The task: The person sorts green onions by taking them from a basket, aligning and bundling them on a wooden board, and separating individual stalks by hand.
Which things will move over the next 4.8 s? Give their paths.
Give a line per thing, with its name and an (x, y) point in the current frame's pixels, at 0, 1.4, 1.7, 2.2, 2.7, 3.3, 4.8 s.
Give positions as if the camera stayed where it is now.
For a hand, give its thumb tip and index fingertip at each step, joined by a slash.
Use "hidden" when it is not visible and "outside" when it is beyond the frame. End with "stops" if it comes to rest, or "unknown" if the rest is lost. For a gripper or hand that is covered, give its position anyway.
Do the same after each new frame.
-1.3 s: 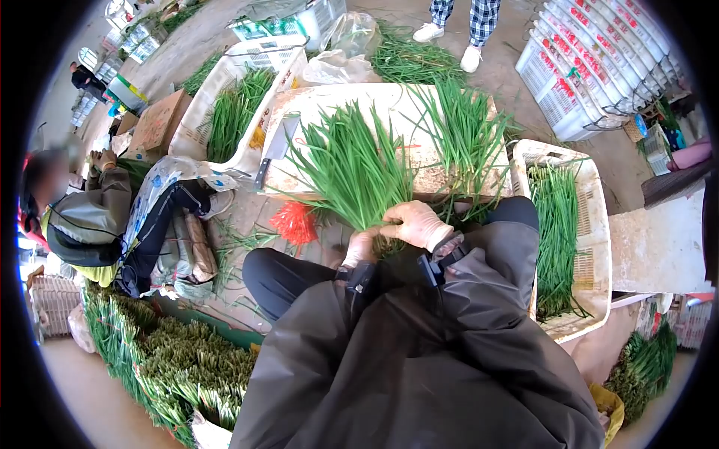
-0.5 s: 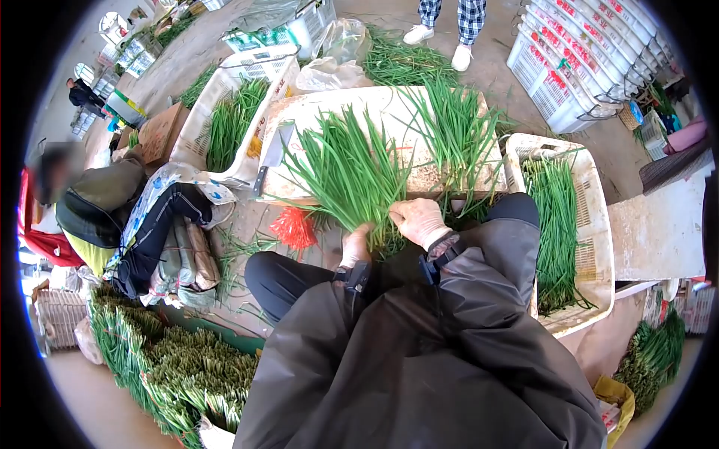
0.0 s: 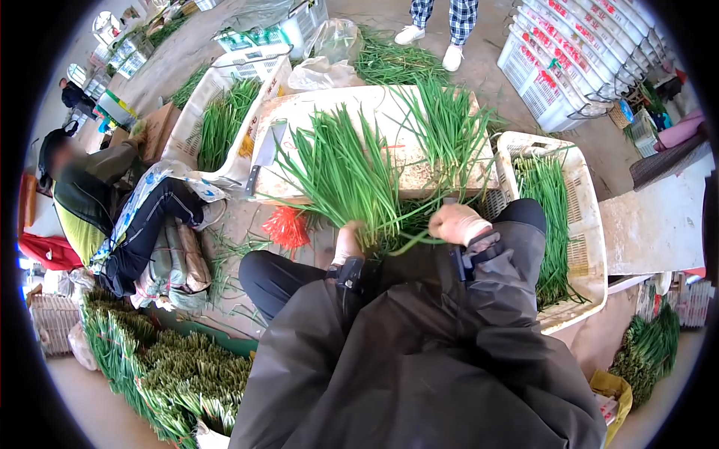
left hand: (357, 221)/(365, 221) (365, 226)/(371, 224) (366, 221)/(373, 221) (368, 225)/(373, 221) (366, 226)/(374, 224) (362, 228)/(372, 225) (372, 221)/(380, 221)
right hand: (432, 231)/(434, 228) (380, 231)/(392, 235) (375, 237)/(381, 235) (379, 220)/(378, 208) (374, 226)/(380, 222) (383, 218)/(382, 220) (378, 215)/(380, 215)

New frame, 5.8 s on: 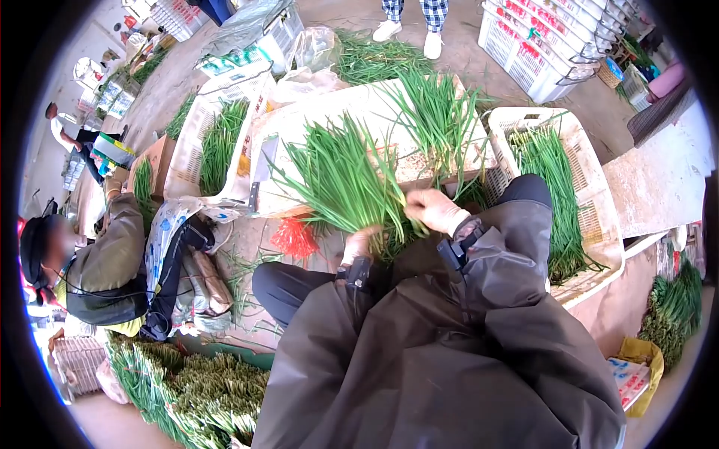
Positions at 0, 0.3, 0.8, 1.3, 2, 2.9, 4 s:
large bunch of green onions: (346, 182) (350, 181) (349, 179) (361, 167) (363, 168) (352, 172) (357, 174)
left hand: (378, 225)/(378, 224) (377, 227)/(376, 224) (379, 225)/(383, 217) (391, 227)/(382, 210) (358, 212)/(378, 206) (374, 213)/(387, 210) (378, 219)/(383, 214)
right hand: (408, 211)/(407, 209) (424, 244)/(430, 242) (390, 212)/(384, 213) (362, 228)/(363, 215) (373, 215)/(370, 209) (379, 217)/(377, 208) (386, 208)/(388, 209)

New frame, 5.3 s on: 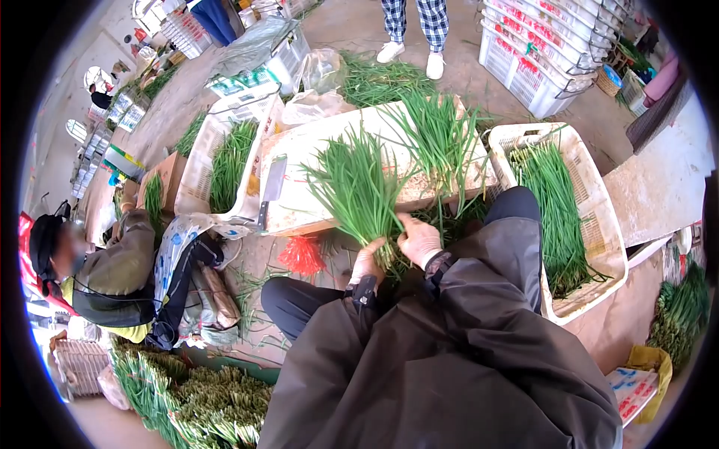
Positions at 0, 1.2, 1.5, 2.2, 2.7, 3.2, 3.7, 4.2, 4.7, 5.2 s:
large bunch of green onions: (361, 193) (371, 199) (372, 196) (375, 194) (374, 192) (369, 199) (373, 201) (348, 218) (324, 240) (326, 242)
left hand: (381, 239)/(382, 233) (369, 239)/(382, 234) (378, 241)/(388, 238) (404, 255)/(402, 240) (381, 233)/(386, 234) (350, 218)/(373, 215) (391, 229)/(401, 224) (369, 229)/(374, 214) (309, 237)/(309, 203) (313, 239)/(312, 205)
right hand: (403, 233)/(401, 217) (396, 229)/(391, 227) (385, 237)/(384, 227) (382, 246)/(381, 232) (395, 243)/(392, 229) (395, 251)/(401, 223) (402, 259)/(408, 236) (411, 276)/(402, 236) (407, 295)/(396, 245) (404, 273)/(399, 265)

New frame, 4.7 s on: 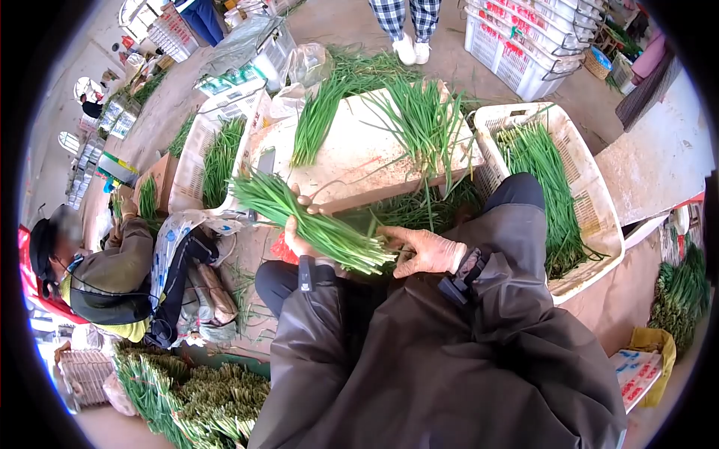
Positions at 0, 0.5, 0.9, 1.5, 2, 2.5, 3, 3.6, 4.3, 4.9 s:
left hand: (294, 220)/(294, 188) (297, 221)/(296, 189) (288, 219)/(279, 197) (318, 208)/(316, 204) (301, 210)/(305, 203) (307, 210)/(310, 204) (286, 218)/(289, 195) (309, 224)/(313, 185) (298, 224)/(300, 190) (286, 231)/(288, 189)
right hand: (393, 274)/(381, 224) (390, 252)/(384, 244) (424, 236)/(420, 227) (379, 246)/(370, 241) (421, 225)/(417, 220) (385, 246)/(381, 243) (407, 202)/(401, 184) (414, 199)/(394, 203) (383, 227)/(384, 221) (429, 237)/(428, 232)

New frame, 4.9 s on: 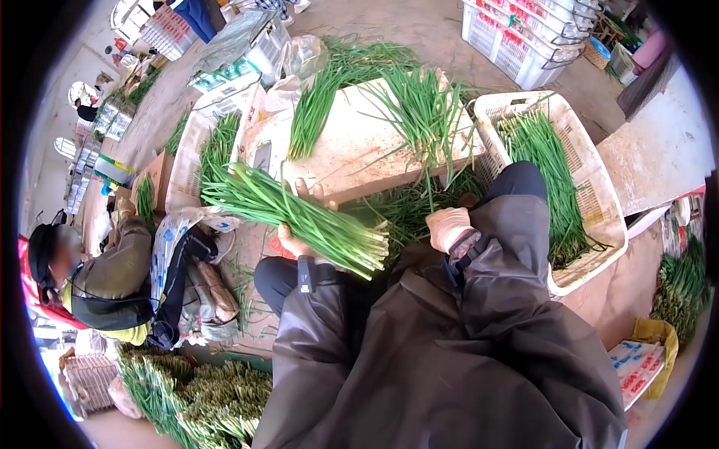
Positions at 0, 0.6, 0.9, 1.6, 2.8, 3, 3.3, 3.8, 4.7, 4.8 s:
large bunch of green onions: (301, 218) (316, 210) (308, 213) (306, 211) (292, 218) stops
left hand: (283, 227)/(285, 184) (304, 219)/(312, 180) (299, 219)/(301, 182) (300, 219)/(296, 181) (273, 209)/(278, 192) (275, 209)/(283, 199) (291, 201)/(299, 191) (298, 202)/(307, 195) (291, 203)/(299, 193) (289, 204)/(297, 195)
right hand: (432, 229)/(431, 224) (372, 221)/(375, 221) (393, 210)/(399, 209) (383, 207)/(388, 204) (446, 218)/(445, 219) (430, 219)/(433, 205) (410, 182)/(396, 183) (387, 202)/(383, 180) (375, 238)/(375, 243) (398, 246)/(400, 244)

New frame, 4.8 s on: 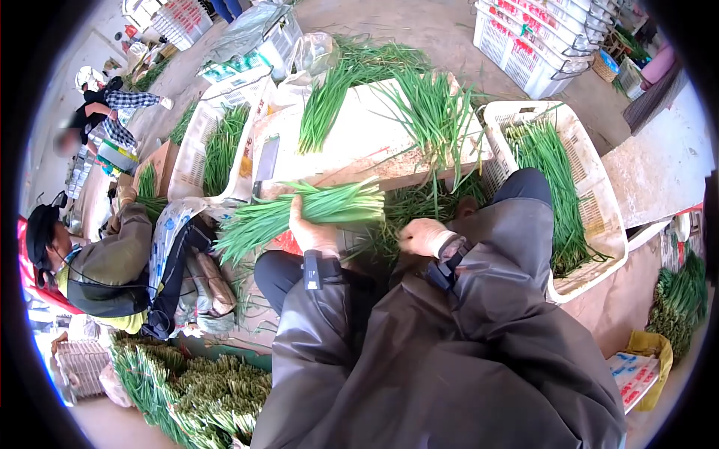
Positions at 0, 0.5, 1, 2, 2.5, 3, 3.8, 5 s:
large bunch of green onions: (301, 211) (309, 206) (309, 205) (389, 164) (415, 170) (365, 160) (366, 109) (388, 97)
left hand: (297, 198)/(305, 189) (302, 193)/(312, 183) (305, 192)/(313, 183) (387, 181)/(371, 159) (359, 178)/(353, 164) (394, 187)/(385, 170) (384, 140)/(378, 135) (322, 132)/(298, 118)
right hand: (404, 246)/(406, 244) (381, 215)/(376, 221) (387, 214)/(387, 217) (379, 218)/(378, 186) (408, 198)/(394, 187) (372, 222)/(365, 191) (372, 153)/(370, 138) (381, 98)/(376, 93)

